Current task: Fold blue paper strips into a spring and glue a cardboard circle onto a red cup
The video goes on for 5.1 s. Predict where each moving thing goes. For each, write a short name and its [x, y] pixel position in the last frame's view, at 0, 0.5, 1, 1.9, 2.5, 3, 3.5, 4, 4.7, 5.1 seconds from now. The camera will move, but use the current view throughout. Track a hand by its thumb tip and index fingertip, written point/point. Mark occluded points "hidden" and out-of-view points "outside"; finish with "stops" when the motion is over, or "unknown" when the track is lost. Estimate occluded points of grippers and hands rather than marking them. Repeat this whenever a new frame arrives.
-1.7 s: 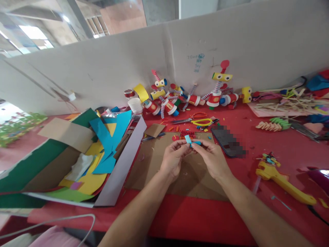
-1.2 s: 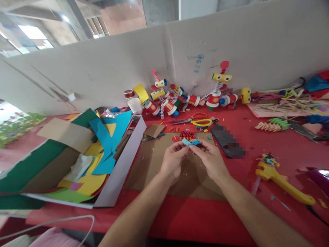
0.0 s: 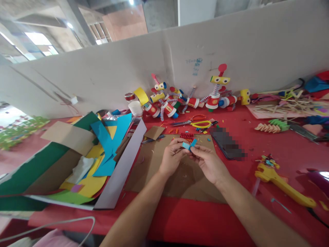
left hand: [191, 150]/[192, 148] [190, 150]/[190, 148] [189, 148]/[189, 146] [187, 146]/[187, 147] [188, 148]/[188, 145] [190, 149]/[188, 147] [190, 150]/[185, 147] [188, 148]/[186, 147] [192, 150]/[194, 150] [186, 146]/[186, 145]

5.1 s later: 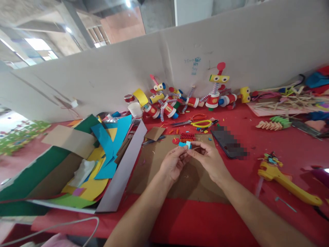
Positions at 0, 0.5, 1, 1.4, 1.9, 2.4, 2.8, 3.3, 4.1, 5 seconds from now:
blue paper strips: [186, 145] [187, 145] [186, 145] [185, 147] [187, 147] [190, 148] [194, 149] [191, 146] stops
left hand: [187, 146]/[187, 145] [190, 147]/[191, 147] [191, 147]/[192, 146] [193, 147]/[194, 147] [192, 150]/[193, 148] [191, 150]/[191, 152] [193, 149]/[193, 149] [190, 146]/[190, 144] [190, 148]/[188, 147] [190, 149]/[187, 151]

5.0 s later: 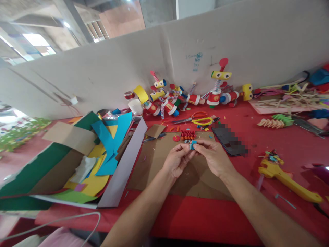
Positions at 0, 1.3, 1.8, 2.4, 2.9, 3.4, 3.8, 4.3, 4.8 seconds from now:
blue paper strips: [193, 144] [190, 142] [189, 143] [191, 142] [189, 142] [186, 143] [189, 144] [190, 145] [194, 148]
yellow hot glue gun: [280, 175] [280, 175] [280, 175] [280, 175] [280, 175] [280, 175] [277, 176] [270, 184] [227, 173]
left hand: [191, 146]/[188, 149] [190, 144]/[189, 144] [190, 146]/[186, 143] [192, 145]/[189, 142] [192, 145]/[189, 144] [187, 144]/[183, 141] [189, 146]/[187, 143] [189, 147]/[187, 144] [193, 150]/[192, 146]
right hand: [193, 145]/[191, 144] [193, 146]/[188, 140] [191, 147]/[187, 139] [194, 144]/[189, 140] [193, 145]/[188, 140] [244, 157]/[239, 144] [282, 179]/[280, 168] [252, 183]/[248, 185] [223, 176]/[221, 180]

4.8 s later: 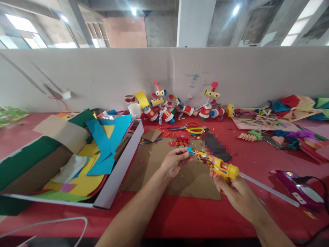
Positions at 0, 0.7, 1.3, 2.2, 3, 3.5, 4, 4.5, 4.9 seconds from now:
blue paper strips: [190, 151] [191, 150] [189, 149] [184, 145] [187, 146] [187, 146] [188, 148] stops
yellow hot glue gun: [220, 167] [220, 167] [235, 167] [253, 175] stops
left hand: [189, 153]/[188, 150] [189, 153]/[188, 150] [187, 152]/[186, 148] [184, 146]/[181, 143] [187, 148]/[185, 146] [188, 149]/[185, 147] [189, 149]/[187, 147] [189, 150]/[187, 150] [191, 150]/[187, 152]
right hand: [214, 174]/[212, 179] [213, 174]/[216, 181] [225, 171]/[227, 178] [185, 150]/[187, 144] [190, 150]/[190, 145] [190, 151]/[190, 147] [191, 151]/[191, 148] stops

